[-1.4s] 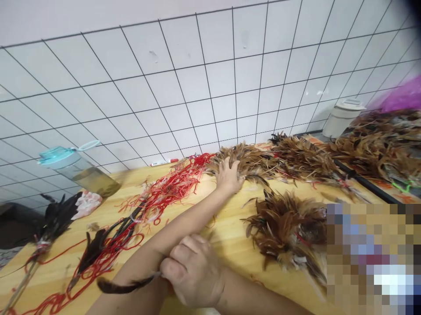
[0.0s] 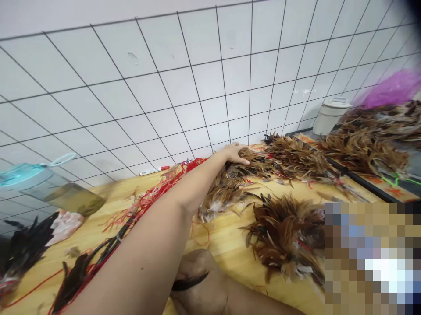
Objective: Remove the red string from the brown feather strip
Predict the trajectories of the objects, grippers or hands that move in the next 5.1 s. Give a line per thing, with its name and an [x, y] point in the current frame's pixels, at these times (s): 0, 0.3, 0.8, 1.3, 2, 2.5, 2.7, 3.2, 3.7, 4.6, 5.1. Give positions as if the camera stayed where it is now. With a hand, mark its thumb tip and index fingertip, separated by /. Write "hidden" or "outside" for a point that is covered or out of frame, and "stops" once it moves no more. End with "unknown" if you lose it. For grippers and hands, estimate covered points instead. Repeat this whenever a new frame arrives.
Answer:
brown feather strip: [234, 181] [230, 188] [224, 195] [207, 199] [203, 197] stops
small bunch of dark and brown feathers: [187, 283] [177, 269] [160, 247] [195, 199] [211, 194] [219, 198] [219, 199] [214, 203] [200, 217] [194, 220] [203, 209]
left hand: [248, 165]/[248, 149] [243, 176]/[241, 166] [224, 155]/[225, 144] [181, 233]/[183, 232] [181, 228]/[183, 230] [192, 237]/[196, 237] [196, 243]/[196, 237] [180, 233]/[182, 232] [187, 249]/[190, 242] [189, 248]/[187, 248] [187, 277]/[187, 271]
right hand: [159, 288]/[160, 288] [169, 296]/[163, 291] [176, 270]/[174, 274] [189, 233]/[188, 242] [204, 221]/[208, 225] [211, 229]/[213, 232] [211, 230]/[213, 233] [205, 236]/[208, 237] [194, 248]/[195, 251] [192, 251]/[193, 249] [200, 240]/[204, 241]

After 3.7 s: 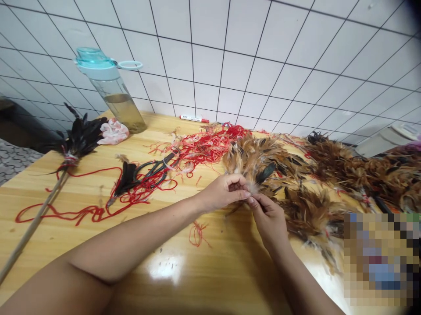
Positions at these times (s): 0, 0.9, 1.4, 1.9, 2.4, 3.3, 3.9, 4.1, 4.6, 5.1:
small bunch of dark and brown feathers: [263, 177] [256, 177] [265, 172] [270, 171] [255, 177] [255, 176] [245, 169] [248, 169] [254, 175] [267, 170]
left hand: [255, 196]/[248, 192] [251, 196]/[244, 195] [228, 216]/[226, 212] [232, 196]/[232, 196] [246, 195]/[247, 190] [255, 198]/[250, 196] [250, 184]/[243, 188] [251, 186]/[243, 190] [253, 195]/[247, 195] [234, 187]/[237, 188]
right hand: [249, 198]/[244, 201] [246, 199]/[242, 198] [257, 194]/[254, 197] [260, 193]/[256, 195] [248, 197]/[245, 200] [247, 199]/[245, 204] [247, 199]/[245, 200] [246, 199]/[244, 200] [249, 199]/[244, 199] [258, 194]/[256, 198]

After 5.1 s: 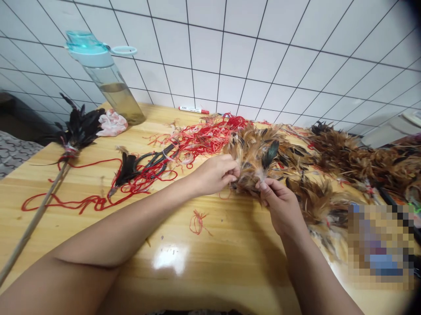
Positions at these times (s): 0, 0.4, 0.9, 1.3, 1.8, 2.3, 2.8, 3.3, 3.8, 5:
brown feather strip: [261, 154] [263, 159] [266, 146] [260, 148] stops
small bunch of dark and brown feathers: [268, 159] [298, 156] [293, 155] [282, 158] [269, 159] [265, 160] [265, 164] [275, 160] [270, 162] [265, 168]
left hand: [235, 177]/[237, 178] [251, 196]/[259, 195] [257, 175]/[262, 171] [235, 159]/[233, 161] [238, 170]/[237, 173] [258, 173]/[251, 178] [255, 176]/[247, 181] [229, 162]/[227, 165] [227, 170]/[225, 172] [255, 181]/[251, 179]
right hand: [259, 183]/[257, 188] [283, 176]/[278, 178] [285, 174]/[277, 176] [274, 176]/[269, 179] [263, 177]/[258, 180] [258, 178]/[254, 181] [252, 180]/[248, 183] [262, 176]/[262, 179] [258, 178]/[257, 182] [251, 181]/[252, 189]

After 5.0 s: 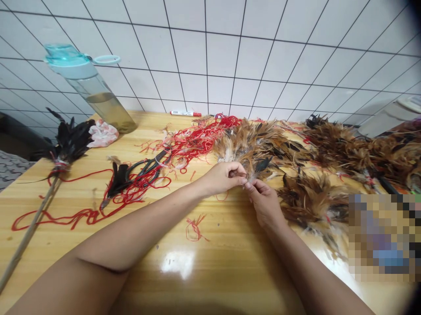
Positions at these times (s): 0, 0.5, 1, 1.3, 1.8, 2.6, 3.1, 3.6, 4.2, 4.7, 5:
left hand: [249, 181]/[244, 179] [230, 164]/[229, 164] [225, 169]/[226, 171] [237, 168]/[230, 169] [247, 181]/[244, 182] [250, 185]/[242, 181] [248, 184]/[242, 182] [226, 167]/[227, 168] [228, 172]/[227, 173] [230, 162]/[227, 158] [241, 166]/[235, 164]

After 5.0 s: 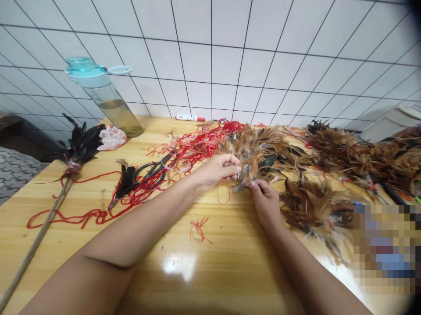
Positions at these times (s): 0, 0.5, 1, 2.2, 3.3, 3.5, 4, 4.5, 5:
small bunch of dark and brown feathers: [262, 165] [264, 171] [258, 167] [265, 164] [260, 172] [257, 169] [244, 162] [249, 162] [250, 163]
left hand: [244, 170]/[238, 168] [250, 179]/[248, 176] [246, 174]/[243, 169] [245, 176]/[237, 174] [249, 192]/[241, 186] [247, 194]/[243, 187] [243, 177]/[240, 176] [247, 183]/[245, 183] [247, 187]/[248, 186]
right hand: [251, 181]/[248, 187] [248, 182]/[249, 188] [250, 182]/[250, 189] [255, 182]/[256, 188] [244, 187]/[251, 200] [243, 188]/[249, 199] [241, 190]/[239, 190] [242, 189]/[239, 191] [242, 190]/[240, 194]

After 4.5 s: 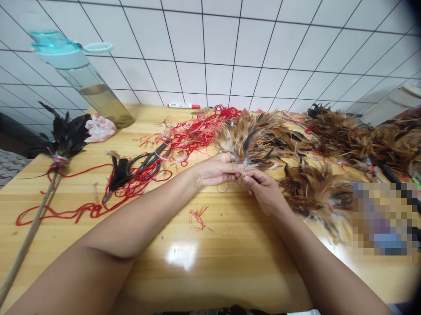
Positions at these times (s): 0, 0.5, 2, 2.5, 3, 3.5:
small bunch of dark and brown feathers: [248, 148] [249, 149] [252, 150] [252, 148] [257, 155] [280, 144]
left hand: [247, 169]/[245, 170] [247, 173]/[248, 173] [254, 173]/[250, 170] [252, 176]/[249, 169] [252, 178]/[249, 176] [237, 163]/[242, 162]
right hand: [242, 176]/[239, 179] [241, 178]/[239, 182] [248, 175]/[243, 184] [245, 177]/[241, 176] [243, 178]/[242, 184] [265, 162]/[264, 171]

